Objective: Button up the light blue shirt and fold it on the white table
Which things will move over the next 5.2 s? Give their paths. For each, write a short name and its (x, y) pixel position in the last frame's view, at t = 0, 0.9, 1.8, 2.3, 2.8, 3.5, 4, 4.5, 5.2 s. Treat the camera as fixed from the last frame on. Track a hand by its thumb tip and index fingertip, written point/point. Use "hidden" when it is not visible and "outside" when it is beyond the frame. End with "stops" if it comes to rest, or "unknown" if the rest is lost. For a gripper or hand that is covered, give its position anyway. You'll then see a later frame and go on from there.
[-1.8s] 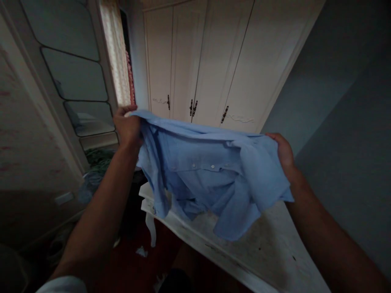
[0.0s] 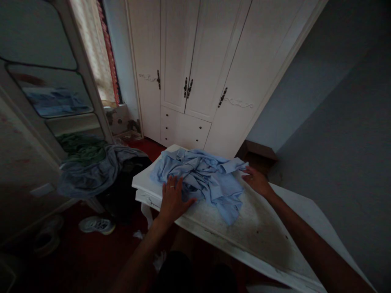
light blue shirt: (200, 177) (198, 181) (193, 186) (192, 182) (193, 183) (193, 183) (193, 183) (193, 183) (197, 181)
left hand: (195, 199)/(183, 178) (171, 190)/(177, 179) (166, 202)/(174, 193) (211, 201)/(204, 196) (210, 202)/(208, 205) (209, 203)/(209, 204) (208, 203)/(211, 204) (207, 201)/(209, 204) (205, 197)/(203, 194)
right hand: (241, 176)/(241, 169) (263, 187)/(267, 188) (211, 206)/(210, 201) (212, 199)/(213, 206) (210, 202)/(209, 199) (213, 204)/(215, 210) (212, 202)/(215, 209) (211, 202)/(213, 207) (217, 207)/(217, 206)

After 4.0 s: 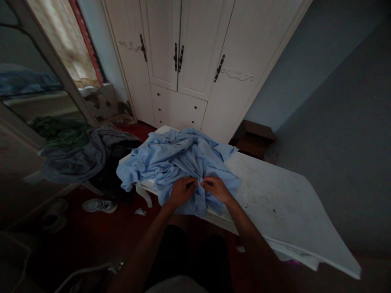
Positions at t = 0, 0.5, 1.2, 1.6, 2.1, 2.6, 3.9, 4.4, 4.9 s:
left hand: (197, 183)/(200, 184) (196, 181)/(198, 184) (193, 178)/(191, 175) (187, 180)/(190, 177) (196, 179)/(193, 176) (193, 180)/(193, 181) (187, 183)/(193, 185) (189, 184)/(193, 187) (189, 175)/(187, 178)
right hand: (200, 183)/(204, 189) (200, 183)/(202, 187) (205, 187)/(206, 186) (194, 181)/(193, 181) (198, 176)/(196, 178) (196, 180)/(195, 180) (194, 180)/(192, 182) (199, 175)/(199, 177) (199, 179)/(196, 170)

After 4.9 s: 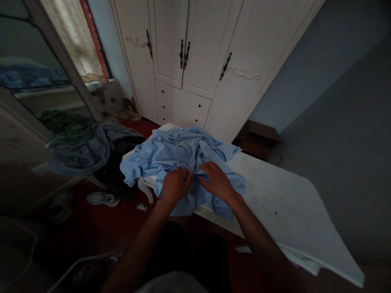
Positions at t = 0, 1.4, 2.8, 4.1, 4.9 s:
left hand: (191, 174)/(188, 176) (194, 174)/(196, 177) (191, 173)/(192, 177) (197, 165)/(194, 163) (193, 165)/(195, 169)
right hand: (201, 178)/(198, 169) (198, 173)/(196, 176) (199, 171)/(198, 174) (197, 158)/(198, 161) (197, 164)/(197, 166)

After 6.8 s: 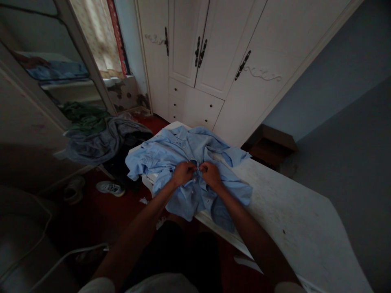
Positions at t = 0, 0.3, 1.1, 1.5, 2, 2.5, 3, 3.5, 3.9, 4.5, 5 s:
left hand: (195, 169)/(196, 173) (196, 167)/(198, 170) (198, 168)/(199, 171) (197, 169)/(199, 174) (200, 171)/(198, 172) (200, 170)/(201, 173) (190, 169)/(190, 172) (188, 165)/(186, 166) (189, 165)/(186, 165) (194, 156)/(196, 160) (192, 157)/(195, 161)
right hand: (201, 168)/(198, 170) (201, 167)/(199, 168) (202, 170)/(200, 170) (202, 170)/(200, 170) (202, 170)/(200, 171) (201, 170)/(200, 172) (207, 166)/(207, 169) (193, 163)/(195, 159) (191, 159)/(190, 162) (197, 155)/(196, 157) (197, 157)/(197, 159)

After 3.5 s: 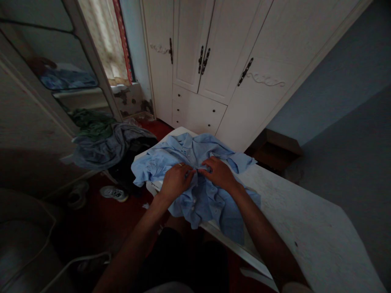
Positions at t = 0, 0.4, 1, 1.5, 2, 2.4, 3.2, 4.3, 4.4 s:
light blue shirt: (197, 173) (198, 171) (200, 170) (200, 171) (201, 172) (202, 173) (202, 173) (203, 177) (204, 176)
left hand: (195, 172)/(193, 173) (196, 171)/(191, 171) (200, 162)/(202, 166) (197, 164)/(201, 167) (199, 164)/(201, 167) (201, 166)/(202, 168) (202, 166)/(203, 169) (204, 171)/(204, 175) (204, 169)/(203, 173)
right hand: (199, 169)/(201, 166) (197, 166)/(196, 168) (203, 162)/(202, 163) (203, 163)/(203, 166) stops

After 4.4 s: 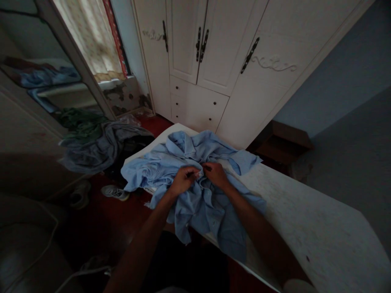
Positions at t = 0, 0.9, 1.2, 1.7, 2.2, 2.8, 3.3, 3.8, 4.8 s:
left hand: (201, 174)/(200, 178) (187, 167)/(189, 168) (196, 163)/(192, 166) (199, 165)/(198, 168) (199, 168)/(201, 168) (201, 169)/(202, 170) (197, 169)/(201, 170) (198, 171)/(200, 174) (199, 171)/(197, 176)
right hand: (201, 168)/(197, 169) (192, 165)/(193, 168) (199, 160)/(197, 163) (201, 164)/(202, 162) (203, 167)/(202, 170) stops

